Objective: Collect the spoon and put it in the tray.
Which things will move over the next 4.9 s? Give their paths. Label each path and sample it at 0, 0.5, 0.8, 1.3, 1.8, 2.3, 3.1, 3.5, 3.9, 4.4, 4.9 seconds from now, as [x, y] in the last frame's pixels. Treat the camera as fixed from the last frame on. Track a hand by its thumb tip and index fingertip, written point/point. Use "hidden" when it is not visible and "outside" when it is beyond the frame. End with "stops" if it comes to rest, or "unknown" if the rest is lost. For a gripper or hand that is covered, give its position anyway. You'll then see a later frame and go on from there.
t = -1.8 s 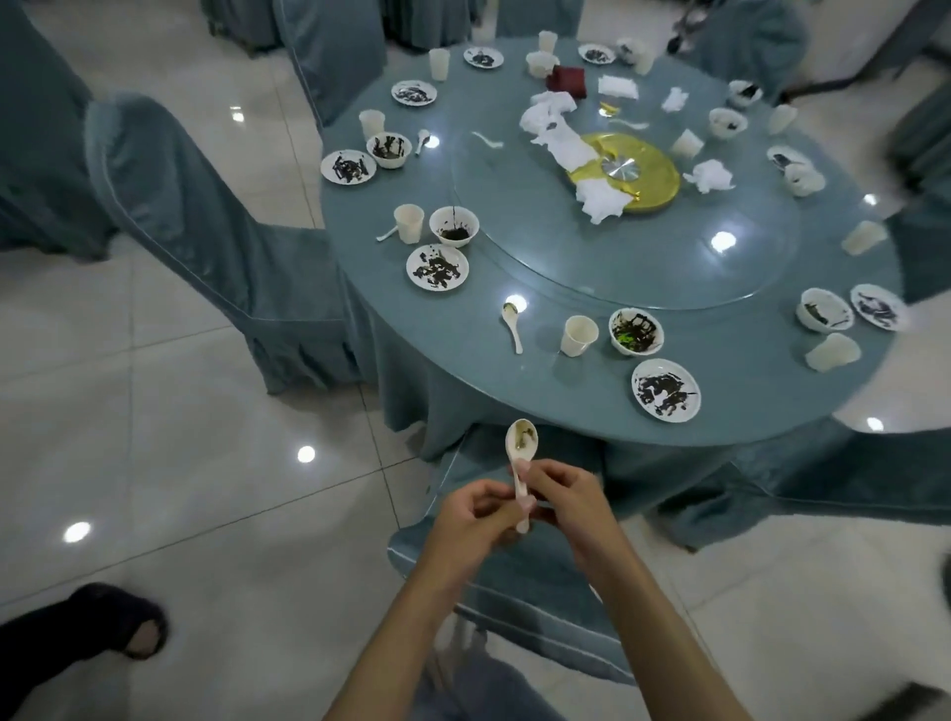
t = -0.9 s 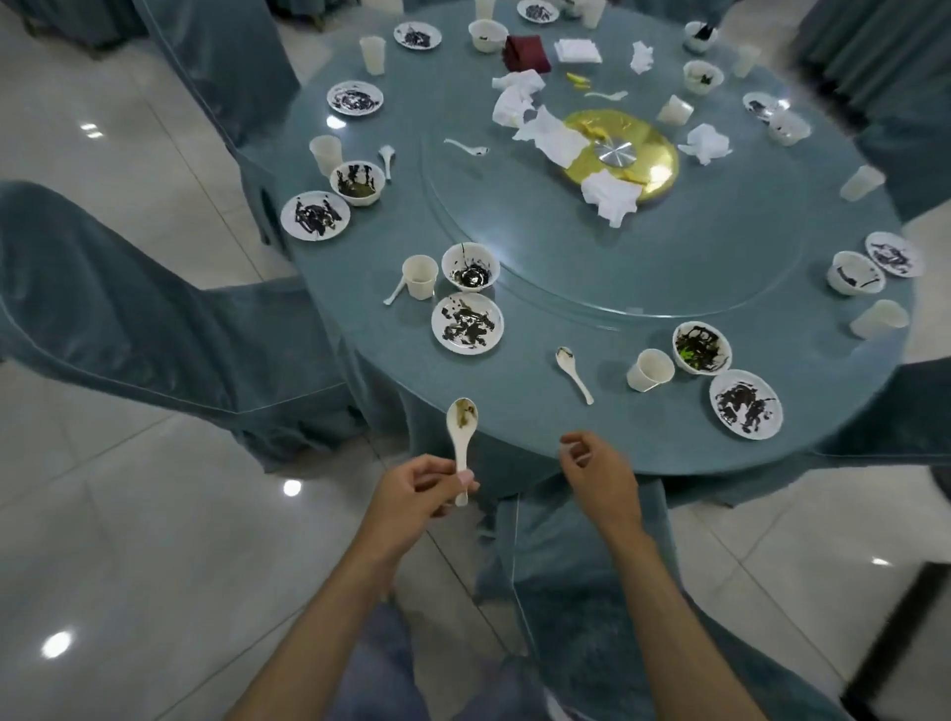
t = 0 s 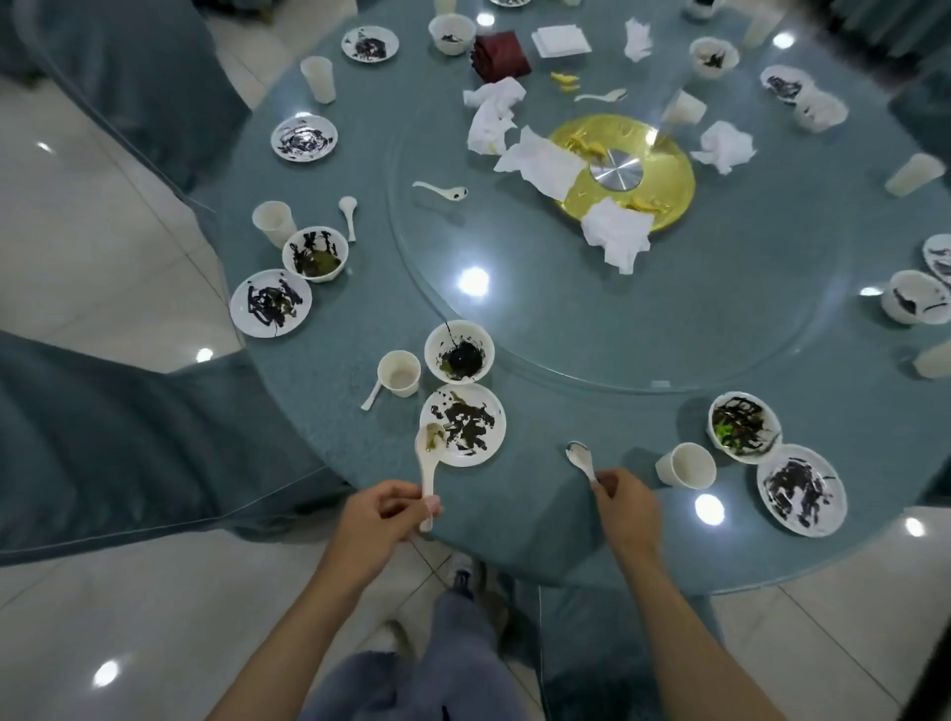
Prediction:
white ceramic spoon: [429, 464] [399, 427] [311, 437] [214, 434] [213, 370] [182, 356] [57, 380] [81, 354] [45, 298] outside outside
white ceramic spoon: [585, 464] [427, 442] [327, 432] [214, 428] [210, 368] [180, 354] [52, 377] [77, 352] [40, 295] hidden hidden
white ceramic spoon: [373, 392] [373, 392] [373, 392] [373, 392] [373, 392] [369, 365] [354, 391] [293, 368] [80, 318] outside outside
left hand: [434, 503]/[429, 500] [402, 466]/[398, 460] [309, 475]/[313, 466] [195, 474]/[213, 467] [202, 402]/[209, 403] [171, 388]/[179, 386] [34, 411]/[48, 410] [56, 385]/[68, 384] [22, 327]/[34, 323] outside outside
right hand: [595, 484]/[597, 486] [428, 463]/[429, 467] [324, 457]/[324, 467] [219, 450]/[214, 469] [352, 396]/[365, 403] [362, 395]/[367, 406] [345, 426]/[349, 439] [280, 403]/[286, 410] [52, 361]/[66, 365] outside outside

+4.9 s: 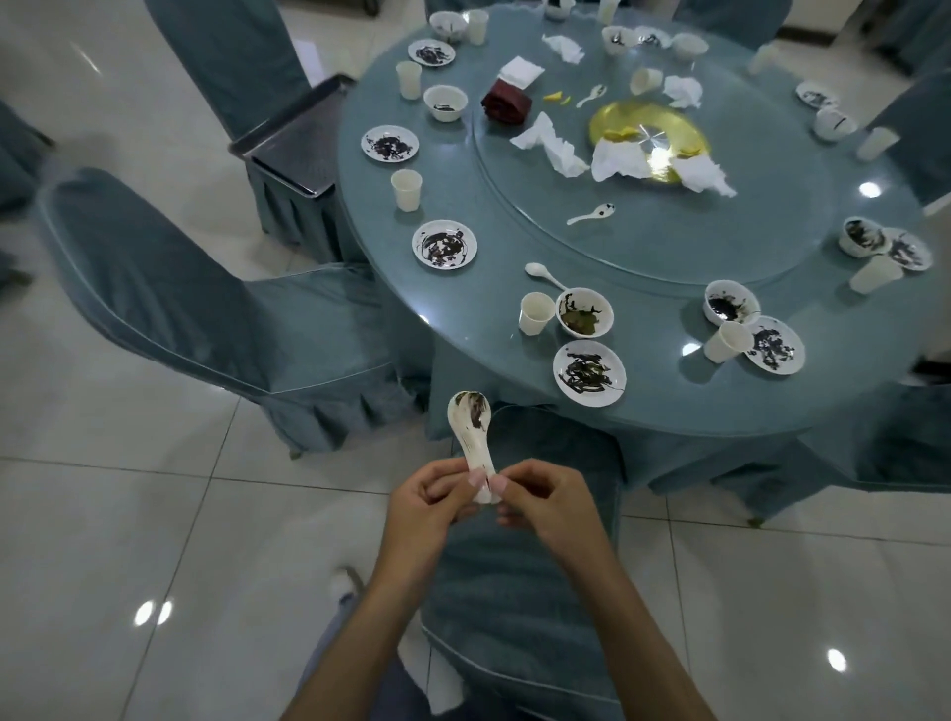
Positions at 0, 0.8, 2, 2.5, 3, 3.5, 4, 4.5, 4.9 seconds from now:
white ceramic spoon: [470, 437] [323, 304] [443, 202] [444, 195] [441, 173] [448, 178] [476, 177] [481, 173] [478, 168]
white ceramic spoon: [478, 431] [335, 307] [442, 208] [443, 201] hidden hidden hidden hidden hidden
white ceramic spoon: [544, 275] [544, 275] [541, 270] [493, 183] [446, 164] [449, 169] [477, 171] [482, 169] [479, 163]
white ceramic spoon: [593, 214] [593, 214] [593, 214] [593, 214] [593, 214] [593, 214] [593, 214] [593, 213] [561, 202]
left hand: [479, 478]/[477, 466] [327, 341]/[336, 343] [449, 212]/[444, 221] [448, 202]/[442, 216] [442, 183]/[437, 194] [442, 192]/[437, 201] [472, 187]/[467, 198] [478, 184]/[475, 191] [482, 176]/[477, 191]
right hand: [495, 482]/[492, 485] [329, 344]/[325, 337] [551, 280]/[553, 286] [485, 204]/[499, 211] [447, 175]/[454, 178] [445, 176]/[447, 186] [480, 178]/[482, 190] [582, 206]/[580, 225] [551, 207]/[553, 215]

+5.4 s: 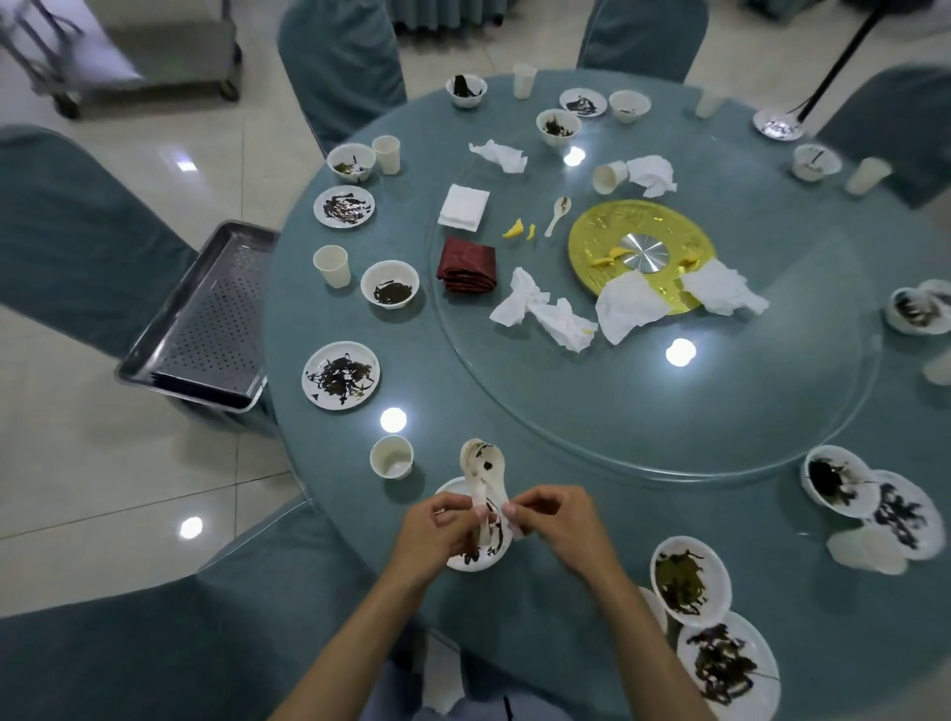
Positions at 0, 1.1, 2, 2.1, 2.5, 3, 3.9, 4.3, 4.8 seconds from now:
white ceramic spoon: [475, 479] outside outside outside outside outside [98, 253] [215, 218] [334, 189]
white ceramic spoon: [493, 479] outside outside outside outside outside [103, 253] [218, 217] [335, 187]
left hand: [484, 512]/[478, 512] outside outside outside outside outside [73, 271]/[91, 280] [195, 232]/[204, 241] [318, 197]/[325, 210]
right hand: [504, 513]/[508, 514] outside outside outside outside outside [165, 312]/[167, 308] [290, 275]/[298, 277] [468, 236]/[478, 238]

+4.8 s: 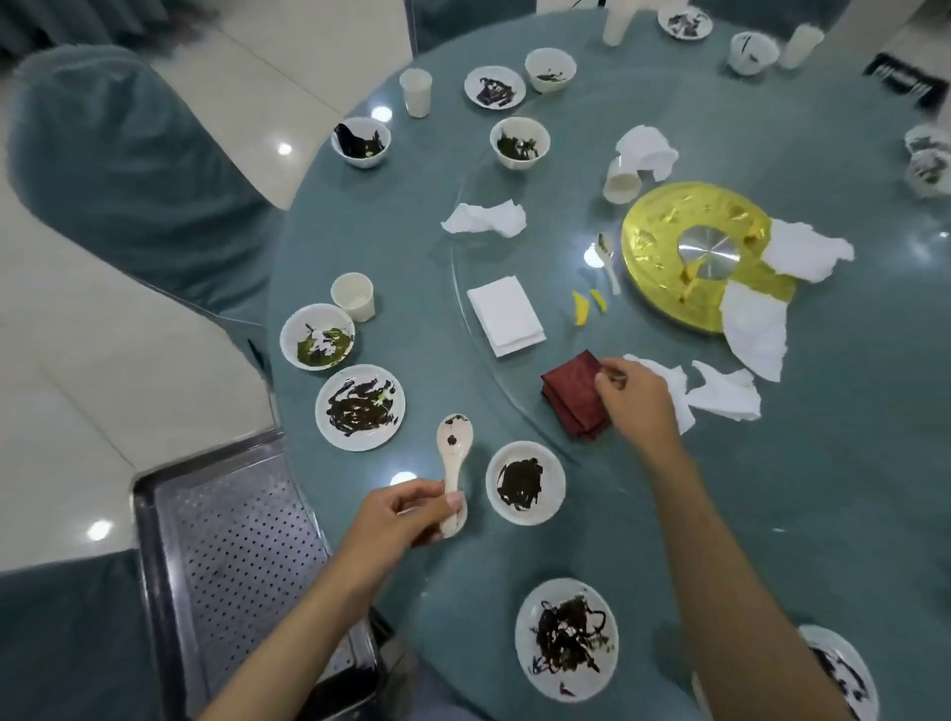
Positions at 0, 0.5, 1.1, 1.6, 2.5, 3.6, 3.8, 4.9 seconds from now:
white ceramic spoon: [453, 461] [471, 425] [445, 429] [372, 533] outside [300, 686] [307, 683] [258, 720]
white ceramic spoon: [453, 458] [471, 423] [445, 427] hidden hidden hidden hidden hidden
white ceramic spoon: [608, 260] [607, 259] [590, 283] [395, 513] outside [300, 685] [307, 682] hidden
left hand: [460, 500]/[461, 497] [479, 460]/[479, 458] [456, 465]/[458, 465] [387, 578]/[395, 570] outside [287, 713]/[287, 710] [291, 701]/[298, 690] outside/[256, 697]
right hand: [602, 378]/[600, 366] [618, 287]/[623, 294] [597, 319]/[600, 326] [425, 571]/[423, 575] outside [320, 675]/[320, 653] [325, 677]/[321, 663] outside

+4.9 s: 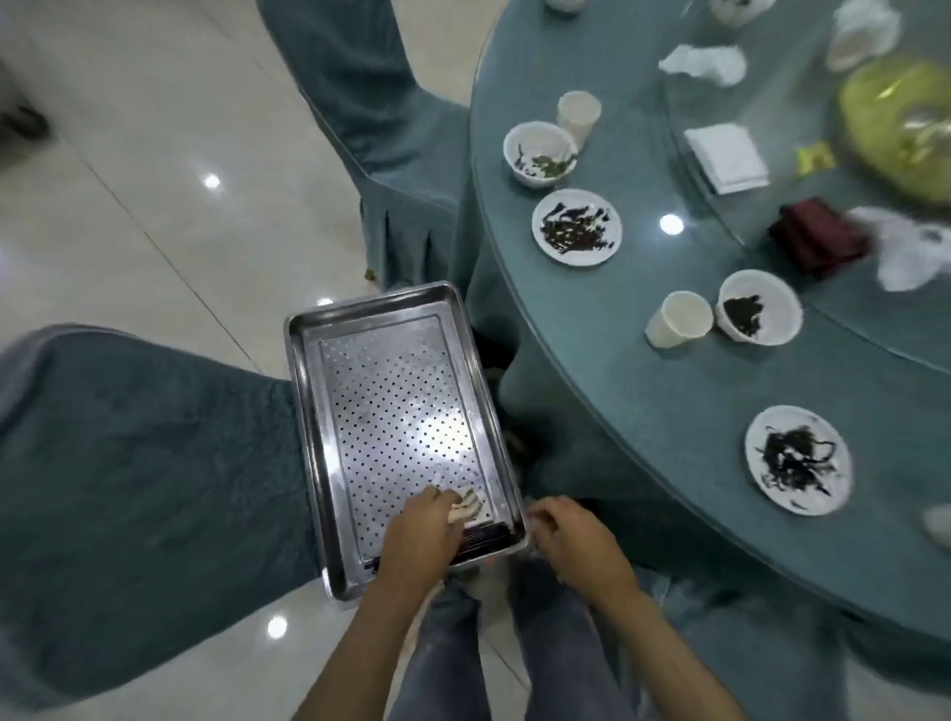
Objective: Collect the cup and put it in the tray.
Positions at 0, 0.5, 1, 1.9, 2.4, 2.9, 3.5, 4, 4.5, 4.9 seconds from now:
white paper cup: [938, 523] [938, 523] [938, 523] [945, 513] [815, 436] [682, 398] [599, 384] [493, 410] [345, 574] outside
white paper cup: [679, 320] [679, 320] [679, 320] [679, 320] [679, 320] [679, 320] [674, 322] [612, 334] [355, 610] outside
left hand: [462, 511]/[461, 491] [553, 541]/[556, 520] [719, 532]/[729, 521] [820, 515]/[850, 497] [831, 493]/[841, 411] [743, 428]/[711, 370] [665, 400]/[609, 345] [543, 438]/[492, 365] [338, 676]/[310, 558] outside
right hand: [535, 522]/[529, 521] [724, 552]/[714, 534] [947, 631]/[932, 610] outside [850, 456]/[853, 375] [765, 376]/[763, 338] [673, 345]/[661, 298] [643, 366]/[630, 282] [338, 676]/[348, 537] outside/[321, 717]

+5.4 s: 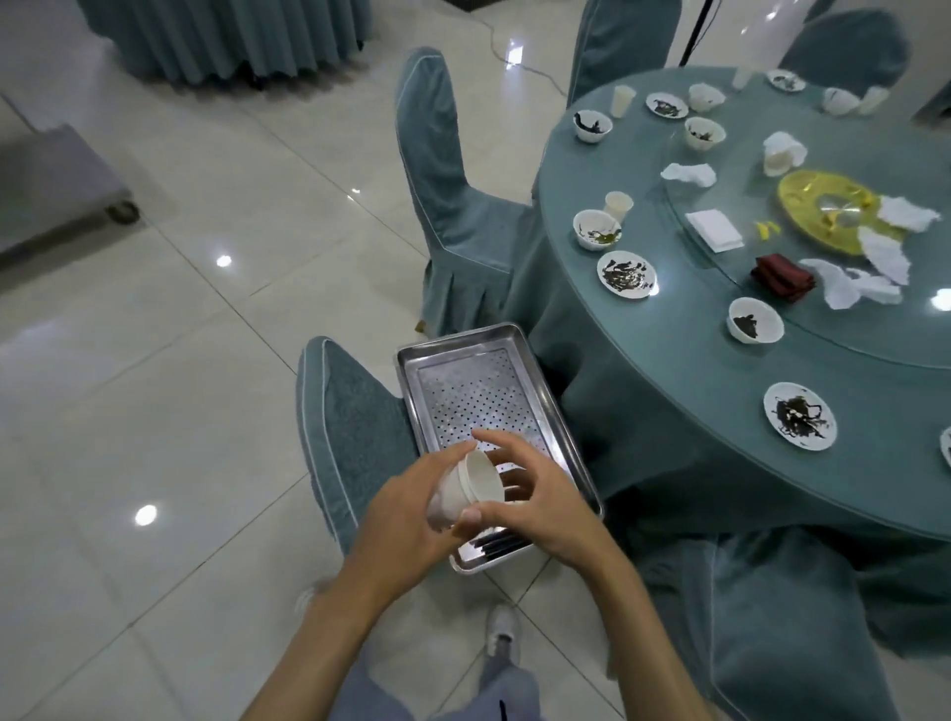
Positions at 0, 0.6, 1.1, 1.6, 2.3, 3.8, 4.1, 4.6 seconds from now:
white paper cup: [462, 491] [185, 351] [242, 212] [346, 140] [463, 97] outside outside outside
white paper cup: [480, 479] [194, 346] [248, 210] [350, 142] [466, 100] outside outside hidden
white paper cup: [617, 207] [617, 207] [617, 207] [617, 207] [617, 207] outside outside outside
left hand: [495, 513]/[477, 444] [202, 378]/[186, 327] [251, 230]/[245, 194] [348, 160]/[355, 126] [456, 107]/[474, 90] [433, 1]/outside outside outside
right hand: [463, 515]/[475, 432] [348, 389]/[364, 370] [373, 278]/[385, 273] [424, 213]/[435, 212] [521, 174]/[536, 176] outside outside outside

